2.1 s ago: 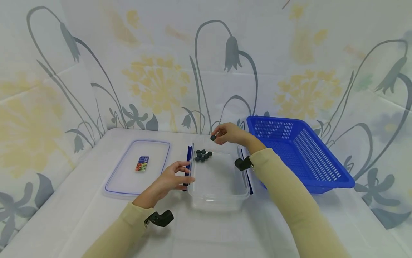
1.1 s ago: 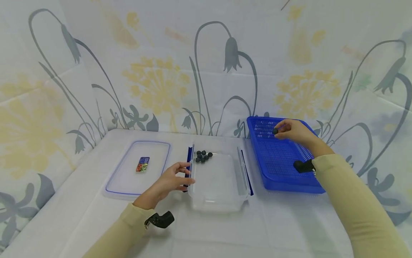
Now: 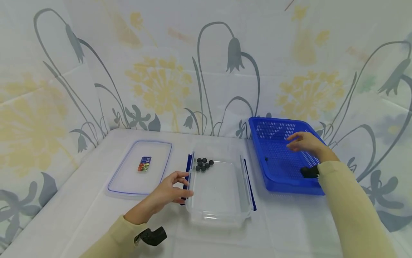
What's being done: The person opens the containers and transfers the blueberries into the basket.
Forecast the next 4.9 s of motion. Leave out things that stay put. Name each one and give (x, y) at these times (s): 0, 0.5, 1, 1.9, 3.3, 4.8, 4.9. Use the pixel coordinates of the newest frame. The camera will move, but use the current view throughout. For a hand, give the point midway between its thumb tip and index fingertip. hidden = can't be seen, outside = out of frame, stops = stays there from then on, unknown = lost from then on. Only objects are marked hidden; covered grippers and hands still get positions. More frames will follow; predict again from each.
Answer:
blueberry: (211, 162) (211, 162) (211, 162) (211, 162) (217, 160) (227, 139) (233, 137)
right hand: (287, 143) (277, 133) (258, 132) (228, 138) (219, 159) (230, 141) (236, 138)

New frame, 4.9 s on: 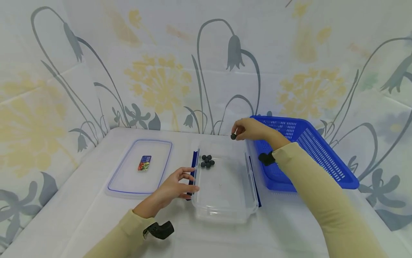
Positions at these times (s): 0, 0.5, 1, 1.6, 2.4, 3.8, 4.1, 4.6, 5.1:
blueberry: (233, 136) (265, 138) (278, 145) (276, 161) stops
right hand: (236, 137) (267, 140) (280, 146) (283, 148) (261, 139) (210, 151) (212, 157) (215, 163) (214, 159)

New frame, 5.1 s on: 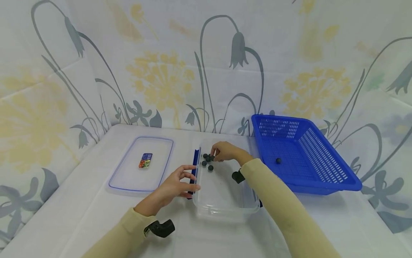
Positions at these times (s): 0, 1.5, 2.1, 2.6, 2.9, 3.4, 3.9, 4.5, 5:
blueberry: (212, 158) (266, 139) (285, 148) (297, 168) hidden hidden hidden hidden hidden
right hand: (215, 158) (268, 140) (287, 149) (285, 147) (271, 139) (245, 142) (221, 152) (213, 169) (215, 174)

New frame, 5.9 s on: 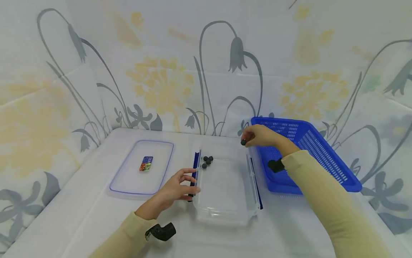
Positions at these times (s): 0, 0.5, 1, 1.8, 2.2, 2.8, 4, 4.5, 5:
blueberry: (243, 142) (283, 143) (287, 161) stops
blueberry: (204, 166) (204, 166) (204, 166) (204, 166) (204, 166) (204, 166) (206, 165) (219, 145) (244, 134)
right hand: (246, 144) (283, 144) (295, 149) (260, 138) (239, 140) (216, 149) (209, 166) (222, 146) (247, 136)

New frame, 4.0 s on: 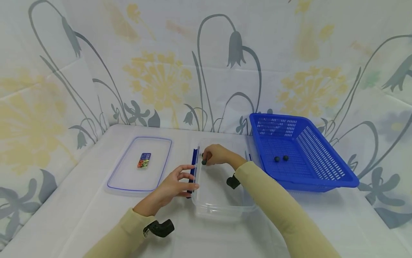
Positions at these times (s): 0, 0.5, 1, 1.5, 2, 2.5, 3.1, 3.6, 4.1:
blueberry: (204, 162) (217, 141) (243, 131) (274, 137) (288, 147) (285, 166) stops
right hand: (208, 162) (220, 143) (246, 132) (276, 138) (290, 148) (284, 146) (259, 134) (240, 134) (221, 139)

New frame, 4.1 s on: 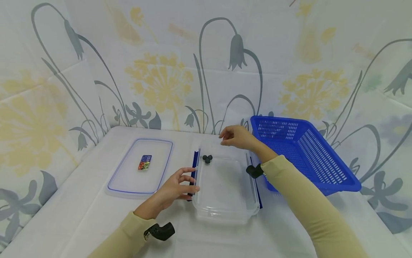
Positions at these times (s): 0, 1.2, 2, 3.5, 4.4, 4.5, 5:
blueberry: (207, 161) (208, 162) (214, 144) (280, 158) hidden hidden hidden
right hand: (222, 141) (211, 163) (217, 146) (285, 152) (263, 136) (257, 136) (234, 139)

